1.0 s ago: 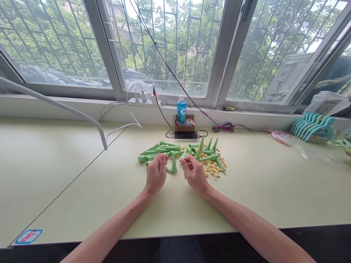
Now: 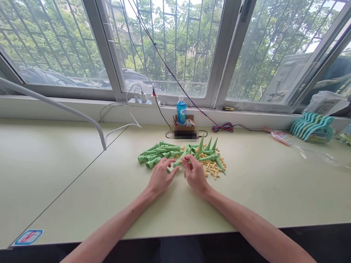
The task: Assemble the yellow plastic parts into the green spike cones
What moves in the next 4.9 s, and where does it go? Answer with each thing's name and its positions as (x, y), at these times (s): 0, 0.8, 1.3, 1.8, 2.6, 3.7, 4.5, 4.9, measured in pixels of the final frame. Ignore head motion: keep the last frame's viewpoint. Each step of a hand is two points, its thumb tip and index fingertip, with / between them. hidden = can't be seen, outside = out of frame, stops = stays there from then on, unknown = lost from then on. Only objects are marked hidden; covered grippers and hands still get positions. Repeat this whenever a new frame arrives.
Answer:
green spike cone: (174, 166) (178, 155) (180, 155) (179, 156) (179, 159) (177, 164) (178, 165) (177, 160)
left hand: (178, 167)/(177, 163) (178, 161)/(177, 159) (179, 162)/(179, 159) (181, 165)/(180, 161) (180, 167)/(179, 161) (177, 159)/(177, 162) (180, 166)/(178, 157) (173, 156)/(176, 175)

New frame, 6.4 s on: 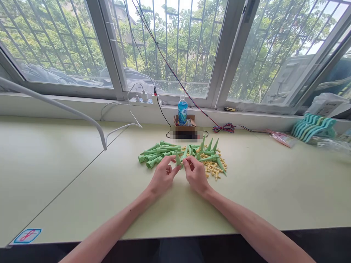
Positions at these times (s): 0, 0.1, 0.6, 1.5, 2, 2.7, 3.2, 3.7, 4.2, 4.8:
left hand: (181, 165)/(180, 161) (181, 163)/(178, 161) (179, 160)/(180, 173) (183, 169)/(181, 165) (182, 168)/(181, 164) (178, 159)/(178, 175) (182, 166)/(179, 170) (182, 168)/(183, 166) (178, 159)/(179, 172) (180, 162)/(177, 173)

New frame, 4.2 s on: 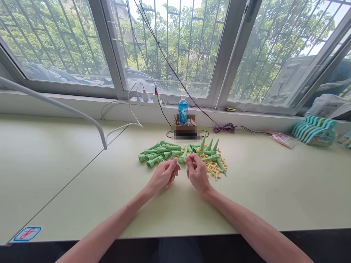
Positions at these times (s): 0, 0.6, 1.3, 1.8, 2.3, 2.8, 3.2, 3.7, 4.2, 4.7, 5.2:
left hand: (178, 159)/(179, 172) (180, 162)/(177, 173) (180, 167)/(180, 160) (182, 164)/(179, 166) (176, 157)/(181, 178) (179, 162)/(183, 171) (182, 165)/(185, 163) (183, 170)/(186, 159) (183, 166)/(181, 158) (179, 160)/(182, 178) (181, 166)/(180, 176)

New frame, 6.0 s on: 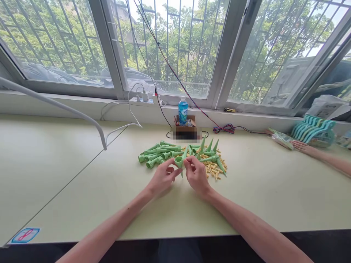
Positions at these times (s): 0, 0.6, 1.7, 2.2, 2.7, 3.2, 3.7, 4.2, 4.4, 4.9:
left hand: (183, 169)/(178, 170) (176, 158)/(184, 177) (179, 162)/(185, 172) (183, 170)/(184, 163) (182, 166)/(181, 163) (178, 159)/(181, 179) (178, 161)/(182, 178) (182, 166)/(179, 176) (183, 168)/(179, 175) (183, 169)/(181, 169)

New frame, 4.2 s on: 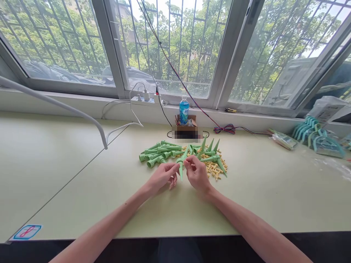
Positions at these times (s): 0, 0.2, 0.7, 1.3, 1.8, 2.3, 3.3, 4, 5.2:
green spike cone: (180, 167) (181, 168) (180, 165) (182, 161) (178, 164) (178, 165) (180, 164) (183, 160) (180, 165)
left hand: (182, 165)/(179, 176) (183, 167)/(179, 175) (183, 169)/(181, 169) (184, 167)/(181, 165) (176, 157)/(180, 179) (175, 158)/(180, 179) (183, 168)/(185, 165) (180, 160)/(180, 176) (183, 170)/(184, 162)

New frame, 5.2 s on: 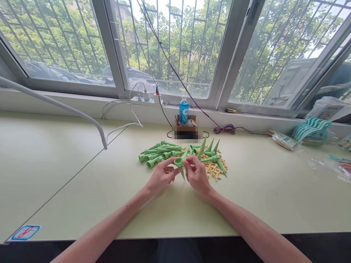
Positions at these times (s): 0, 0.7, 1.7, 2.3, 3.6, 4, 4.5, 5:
left hand: (183, 170)/(184, 163) (175, 157)/(182, 183) (183, 169)/(187, 169) (182, 168)/(184, 166) (184, 171)/(176, 171) (185, 170)/(181, 168) (182, 169)/(184, 164) (178, 158)/(177, 172)

